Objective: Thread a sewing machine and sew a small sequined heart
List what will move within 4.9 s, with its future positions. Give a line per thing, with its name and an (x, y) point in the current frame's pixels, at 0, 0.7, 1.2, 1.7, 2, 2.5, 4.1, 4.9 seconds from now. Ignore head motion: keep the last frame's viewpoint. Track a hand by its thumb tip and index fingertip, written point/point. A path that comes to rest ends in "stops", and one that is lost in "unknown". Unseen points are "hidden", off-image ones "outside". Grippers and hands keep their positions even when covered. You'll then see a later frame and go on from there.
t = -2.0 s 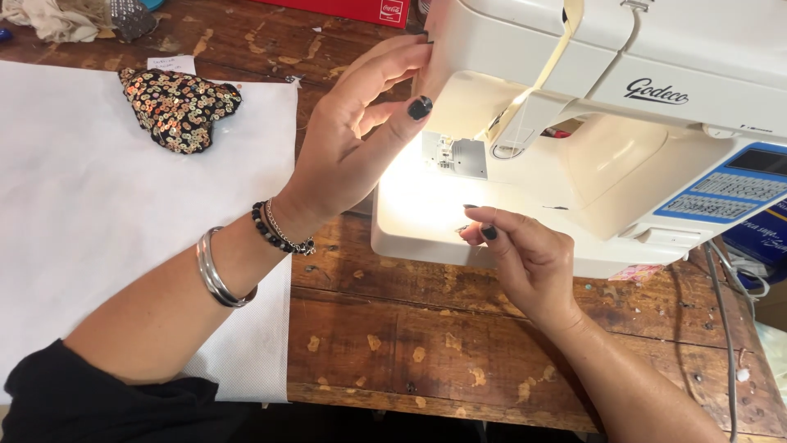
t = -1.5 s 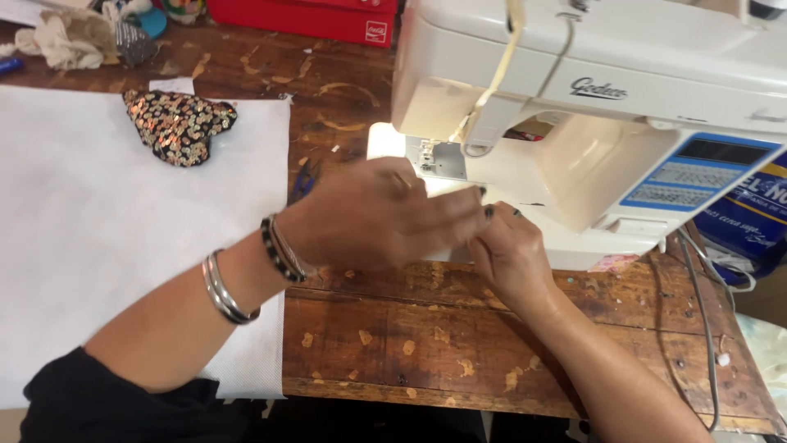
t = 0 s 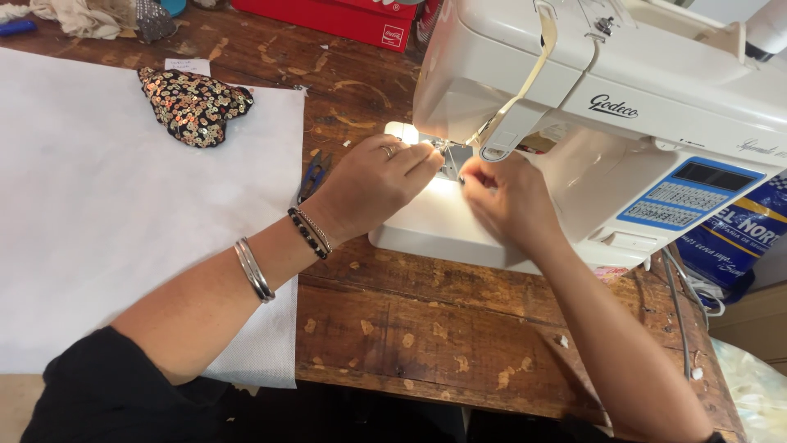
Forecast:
thin white sewing thread: (451, 161) (453, 197) (448, 195) (443, 193) (456, 203) (434, 164) (442, 142) hidden
left hand: (425, 154)/(430, 161) (437, 197)/(437, 199) (451, 207)/(459, 200) (442, 188)/(478, 174) (447, 202)/(458, 200) (420, 169)/(407, 177) (417, 163)/(418, 174) (426, 164)/(423, 174)
right hand: (463, 183)/(469, 184) (468, 199)/(467, 202) (454, 175)/(449, 186) (456, 199)/(453, 202) (467, 204)/(464, 199) (515, 131)/(506, 133) outside/(765, 182) (460, 131)/(447, 136)

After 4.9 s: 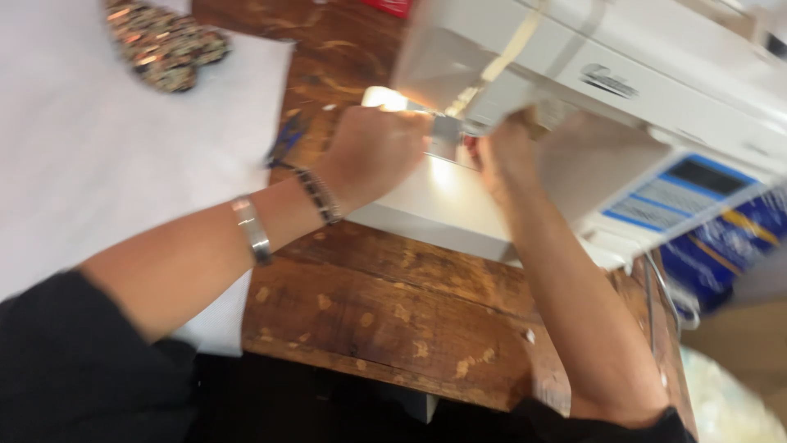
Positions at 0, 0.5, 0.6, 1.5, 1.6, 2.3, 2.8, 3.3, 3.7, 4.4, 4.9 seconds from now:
blue and black thread snips: (288, 137) (288, 137) (288, 137) (288, 137) (288, 137) (288, 137) (286, 161) (284, 120) (667, 215) (477, 249) (461, 242)
left hand: (409, 137)/(404, 147) (434, 178)/(418, 174) (430, 179)/(419, 175) (437, 225)/(422, 227) (434, 229)/(422, 229) (423, 201)/(423, 196) (426, 196)/(431, 196) (425, 207)/(433, 219) (433, 188)/(428, 202) (437, 195)/(436, 205) (440, 211)/(436, 217)
right hand: (450, 104)/(437, 110) (614, 388)/(604, 384) (730, 367)/(713, 364) (443, 232)/(446, 226) (452, 232)/(454, 226) (278, 151)/(250, 153) (277, 155)/(246, 155) (293, 141)/(282, 114) (599, 248)/(662, 167) (494, 232)/(455, 263) (479, 228)/(451, 263)

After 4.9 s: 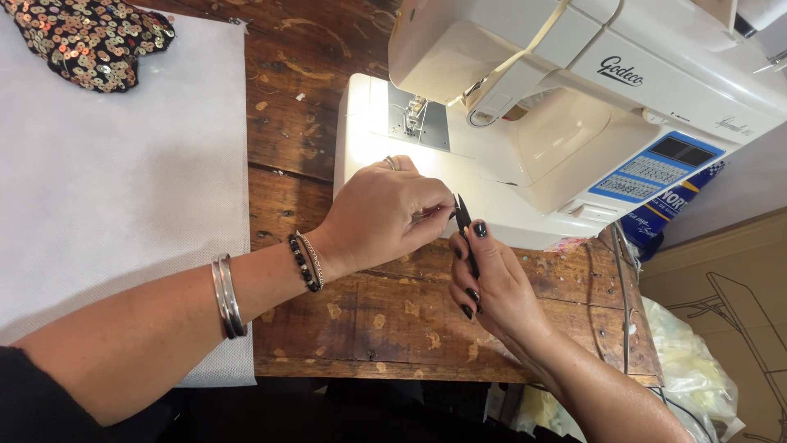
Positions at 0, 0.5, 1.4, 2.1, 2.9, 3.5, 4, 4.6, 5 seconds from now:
blue and black thread snips: (467, 236) (468, 236) (463, 237) (463, 240) (536, 294) (599, 311) hidden hidden hidden
thin white sewing thread: (454, 207) (455, 209) (455, 214) (453, 217) hidden hidden (419, 129) (420, 130) (422, 108)
left hand: (450, 210)/(445, 215) (450, 209)/(444, 216) (447, 211)/(443, 219) (450, 211)/(448, 216) (438, 168)/(441, 164) (375, 100)/(372, 97) (395, 117)/(385, 147) (397, 120)/(388, 147) (394, 127)/(392, 144)
right hand: (485, 221)/(458, 257) (483, 225)/(462, 262) (478, 229)/(460, 265) (477, 231)/(459, 271) (530, 309)/(541, 295) (443, 357)/(393, 292) (432, 134)/(430, 125) (422, 128)/(422, 126) (494, 74)/(470, 81)

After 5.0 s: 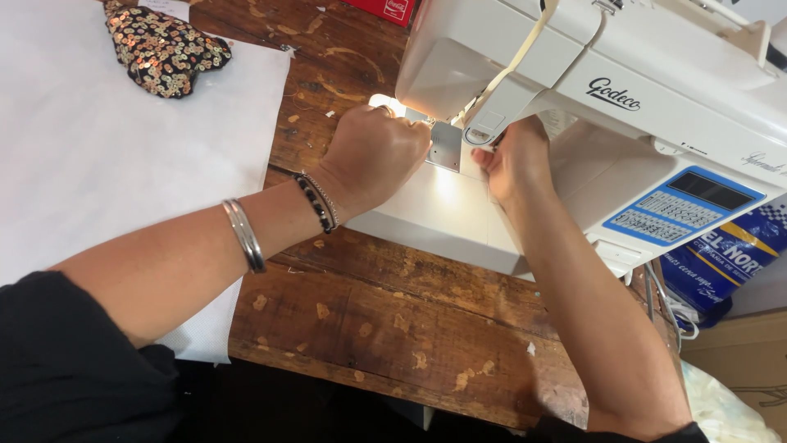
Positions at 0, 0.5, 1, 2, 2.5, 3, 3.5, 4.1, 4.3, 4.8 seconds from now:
left hand: (406, 141)/(401, 157) (410, 146)/(402, 155) (408, 146)/(401, 153) (398, 146)/(405, 153) (399, 145)/(411, 150) (398, 148)/(408, 153) (399, 145)/(411, 149) (418, 136)/(410, 143) (424, 149)/(416, 142) (412, 156)/(412, 135)
right hand: (511, 99)/(489, 106) (502, 84)/(480, 93) (486, 93)/(471, 100) (474, 105)/(466, 109) (469, 109)/(463, 111) (464, 114)/(463, 115) (460, 118)/(461, 118) (446, 130)/(449, 125) (430, 138)/(439, 127) (426, 133)/(439, 130)

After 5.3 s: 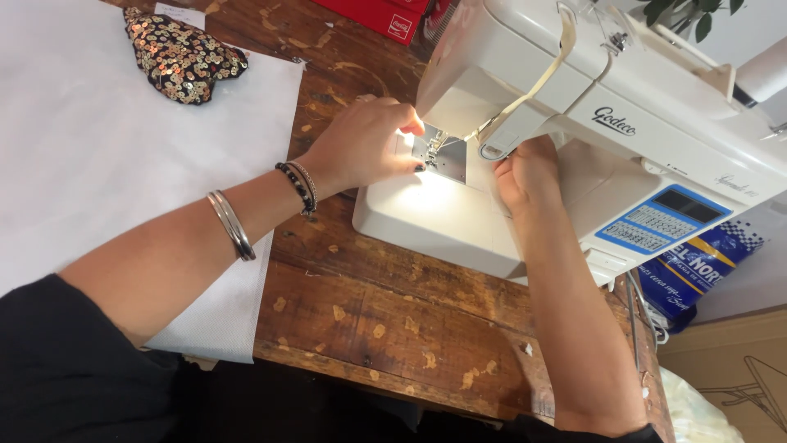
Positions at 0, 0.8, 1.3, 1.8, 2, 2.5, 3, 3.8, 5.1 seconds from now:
left hand: (417, 168)/(414, 135) (392, 146)/(393, 149) (445, 145)/(439, 149) (425, 150)/(426, 162) (432, 144)/(433, 155) (432, 143)/(431, 152) (427, 150)/(423, 160) (420, 144)/(420, 154) (438, 147)/(425, 146)
right hand: (514, 119)/(510, 115) (478, 133)/(483, 119) (463, 137)/(467, 126) (462, 157)/(458, 148) (452, 164)/(449, 154) (454, 158)/(448, 154) (443, 159)/(442, 159) (465, 147)/(468, 151) (448, 151)/(451, 152)

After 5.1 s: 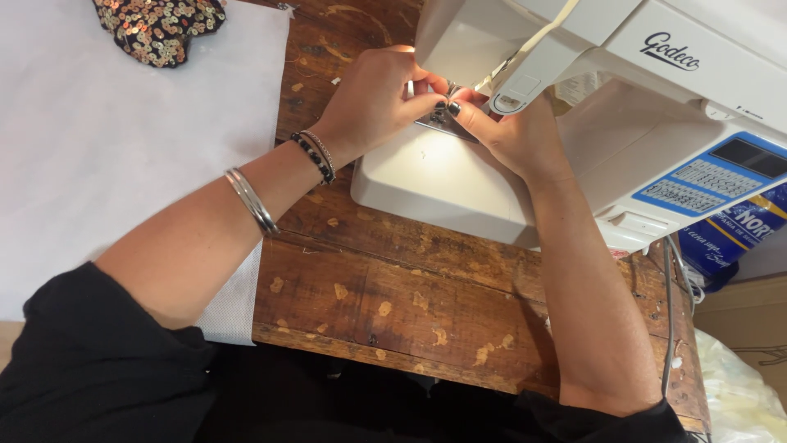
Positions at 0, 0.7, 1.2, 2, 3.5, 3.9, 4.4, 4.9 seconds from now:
left hand: (444, 101)/(429, 101) (433, 98)/(413, 107) (406, 105)/(403, 104) (436, 102)/(451, 96) (429, 110)/(427, 116) (421, 103)/(415, 109) (437, 107)/(429, 115) (424, 106)/(425, 109)
right hand: (455, 106)/(459, 107) (469, 97)/(484, 114) (465, 108)/(460, 102) (464, 107)/(468, 102) (453, 114)/(451, 111) (454, 114)/(451, 111) (444, 111)/(456, 109) (469, 105)/(485, 107)

